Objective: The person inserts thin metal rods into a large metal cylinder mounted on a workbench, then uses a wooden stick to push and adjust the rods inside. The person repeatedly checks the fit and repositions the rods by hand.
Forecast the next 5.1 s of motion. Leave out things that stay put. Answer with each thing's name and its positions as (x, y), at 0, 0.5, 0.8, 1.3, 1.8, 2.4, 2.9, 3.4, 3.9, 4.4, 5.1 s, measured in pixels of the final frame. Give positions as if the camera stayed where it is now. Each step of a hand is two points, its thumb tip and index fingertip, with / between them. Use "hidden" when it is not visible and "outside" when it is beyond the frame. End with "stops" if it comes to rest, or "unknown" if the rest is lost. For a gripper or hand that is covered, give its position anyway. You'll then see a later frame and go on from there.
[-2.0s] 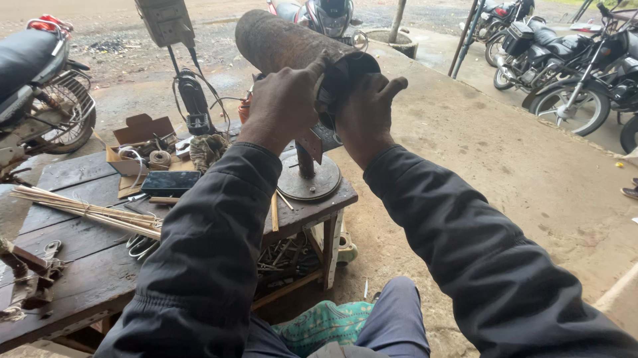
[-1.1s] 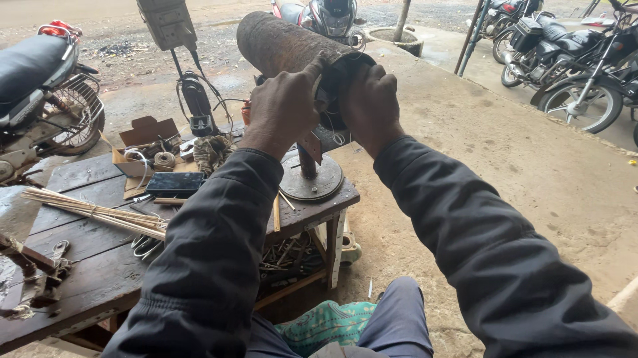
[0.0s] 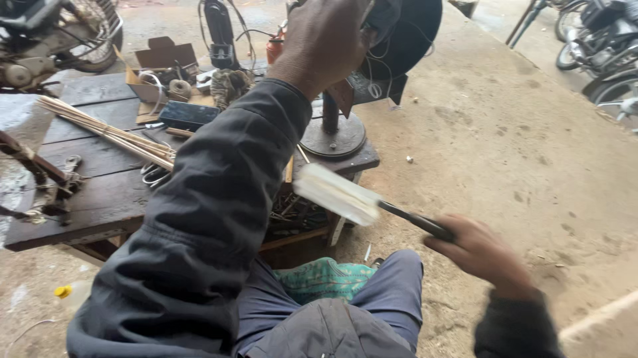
metal pliers with dark handles: (414, 220) (332, 172) (397, 97) hidden hidden hidden (408, 58) (412, 198) (319, 149) (328, 149) (322, 148)
narrow white folded plastic strip: (336, 194) (307, 110) (307, 110) (307, 110) (307, 110) (307, 110) (307, 110) hidden hidden hidden hidden
wide stained white folded plastic strip: hidden hidden hidden hidden hidden hidden (356, 30) (321, 134) (304, 117) (294, 106) (285, 110)
left hand: (382, 28)/outside (345, 45)/outside (315, 52)/outside (339, 46)/outside (330, 26)/outside (320, 22)/outside (332, 25)/outside (329, 46)/outside (323, 57)/(310, 21) (276, 124)/(273, 128) (318, 179)/(324, 150)
right hand: (421, 241)/(430, 236) (328, 191)/(334, 194) (390, 130)/(400, 120) (369, 58)/(387, 42) (358, 46)/(375, 3) (363, 36)/(376, 18) (416, 87)/(425, 81) (401, 222)/(408, 204) (312, 163)/(323, 161) (313, 160)/(333, 148) (326, 164)/(334, 143)

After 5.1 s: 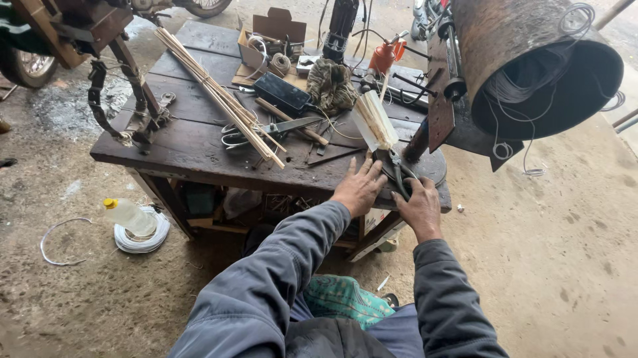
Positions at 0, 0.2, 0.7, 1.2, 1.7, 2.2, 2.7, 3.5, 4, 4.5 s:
thin wooden stick: (378, 166) (378, 166) (378, 166) (378, 166) (360, 177) (382, 250) (484, 265) (501, 241) (494, 272) (434, 306)
left hand: (372, 198)/(389, 172) (381, 197)/(397, 162) (378, 184)/(387, 166) (340, 198)/(349, 166) (342, 212)/(341, 209) (275, 248)/(275, 243) (370, 180)/(378, 171) (371, 177)/(376, 157) (411, 258)/(421, 236) (419, 245)/(424, 236)
right hand: (387, 186)/(403, 169) (388, 185)/(407, 169) (396, 216)/(411, 206) (388, 283)/(396, 274) (367, 296)/(370, 281) (374, 287)/(379, 246) (509, 303)/(519, 295) (506, 261)/(504, 250) (449, 278)/(452, 270) (414, 288)/(407, 269)

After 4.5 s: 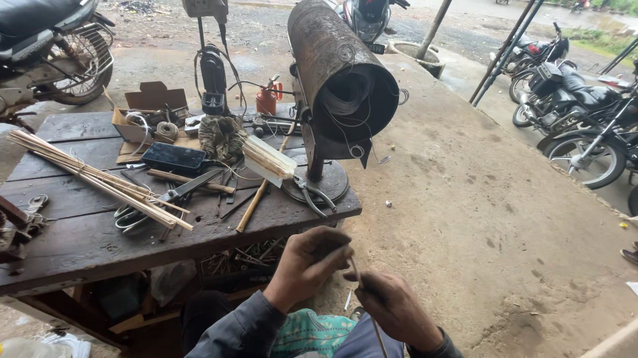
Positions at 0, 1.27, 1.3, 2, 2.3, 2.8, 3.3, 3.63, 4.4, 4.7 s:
thin wooden stick: (367, 303) (448, 193) (446, 189) (426, 142) (425, 149) (419, 157) (418, 165) (415, 166) (398, 156) (386, 161)
left hand: (346, 253)/(348, 243) (334, 121)/(313, 72) (335, 114)/(318, 65) (328, 90)/(343, 58) (324, 90)/(350, 53) (323, 87)/(345, 56) (351, 139)/(357, 120) (343, 134)/(345, 119) (358, 142)/(350, 134) (349, 143)/(346, 137)
right hand: (360, 294)/(349, 279) (419, 171)/(422, 162) (413, 161)/(415, 152) (394, 119)/(397, 108) (392, 125)/(397, 114) (392, 132)/(396, 122) (393, 138)/(398, 129) (391, 138)/(395, 129) (377, 133)/(369, 128) (376, 131)/(368, 128)

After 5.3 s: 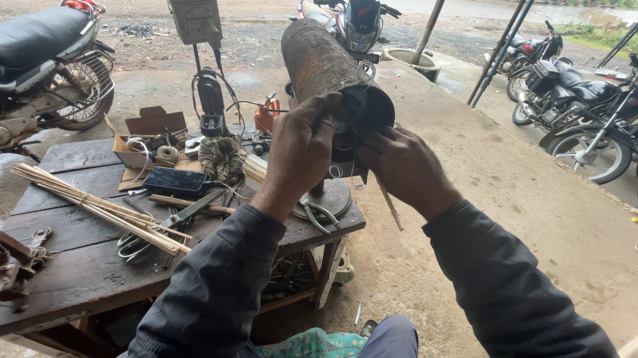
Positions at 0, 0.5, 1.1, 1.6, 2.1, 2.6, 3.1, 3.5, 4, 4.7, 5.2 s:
thin wooden stick: (379, 183) (379, 182) (383, 174) (379, 180) (395, 183) (383, 185) (380, 180) (391, 181) (383, 168) (365, 140) (376, 154)
left hand: (328, 114)/(338, 94) (335, 121)/(341, 97) (409, 87)/(379, 118) (430, 80)/(368, 97) (405, 76)/(374, 101) (314, 121)/(328, 70) (315, 126)/(327, 75) (318, 126)/(330, 75) (315, 122)/(330, 72) (321, 124)/(332, 74) (326, 124)/(333, 83)
right hand: (363, 157)/(355, 151) (358, 154)/(348, 146) (373, 143)/(359, 145) (368, 141)/(359, 145) (371, 141)/(359, 139) (374, 149)/(364, 147) (368, 149)/(363, 152) (376, 151)/(363, 149) (378, 137)/(380, 140) (388, 169)/(378, 163) (374, 201)/(379, 203)

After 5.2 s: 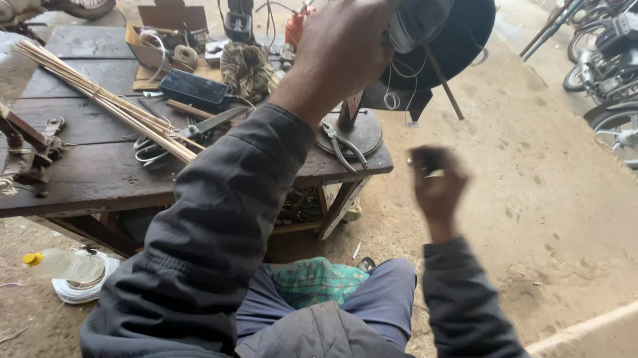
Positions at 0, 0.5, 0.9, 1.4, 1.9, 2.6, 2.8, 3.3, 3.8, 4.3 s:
metal pliers with dark handles: (342, 146) (346, 161) (392, 186) (323, 135) (386, 191) (441, 123) (461, 197) (449, 121) (442, 174) (373, 168)
wide stained white folded plastic strip: (280, 81) (280, 81) (290, 103) (300, 128) (289, 128) stops
thin wooden stick: (443, 80) (443, 80) (443, 80) (443, 80) (443, 80) (428, 58) (433, 76) hidden hidden hidden
left hand: (377, 41)/outside (377, 87)/(382, 62) (393, 123)/(393, 110) (305, 169)/(290, 150) (315, 152)/(305, 127) (426, 107)/(444, 84) (427, 103)/(441, 78) (422, 86)/(425, 53) (421, 91)/(420, 55) (414, 57)/(420, 30)
right hand: (410, 143)/(415, 147) (335, 162)/(347, 159) (396, 206)/(387, 201) (323, 136)/(317, 146) (386, 223)/(381, 213) (433, 134)/(465, 126) (433, 135)/(467, 133) (433, 124)/(461, 108) (420, 166)/(447, 156) (373, 190)/(389, 164)

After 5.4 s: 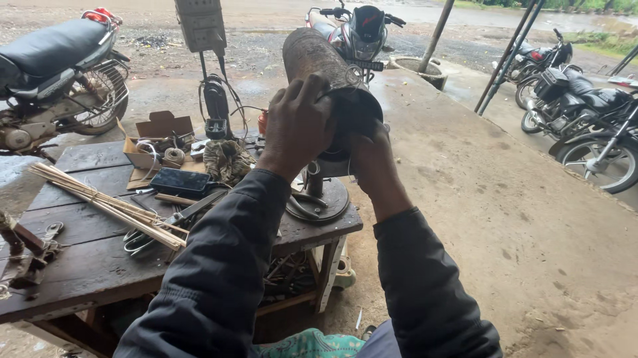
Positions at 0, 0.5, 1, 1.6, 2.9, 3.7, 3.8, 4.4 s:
left hand: (331, 114)/(328, 106) (337, 111)/(327, 107) (335, 111)/(332, 100) (324, 101)/(321, 101) (321, 115)/(334, 80) (323, 121)/(336, 84) stops
right hand: (346, 134)/(337, 108) (373, 155)/(375, 135) (332, 117)/(323, 102) (309, 117)/(305, 88) (377, 126)/(381, 123) (364, 127)/(366, 125) (369, 119)/(382, 119) (366, 135)/(374, 129)

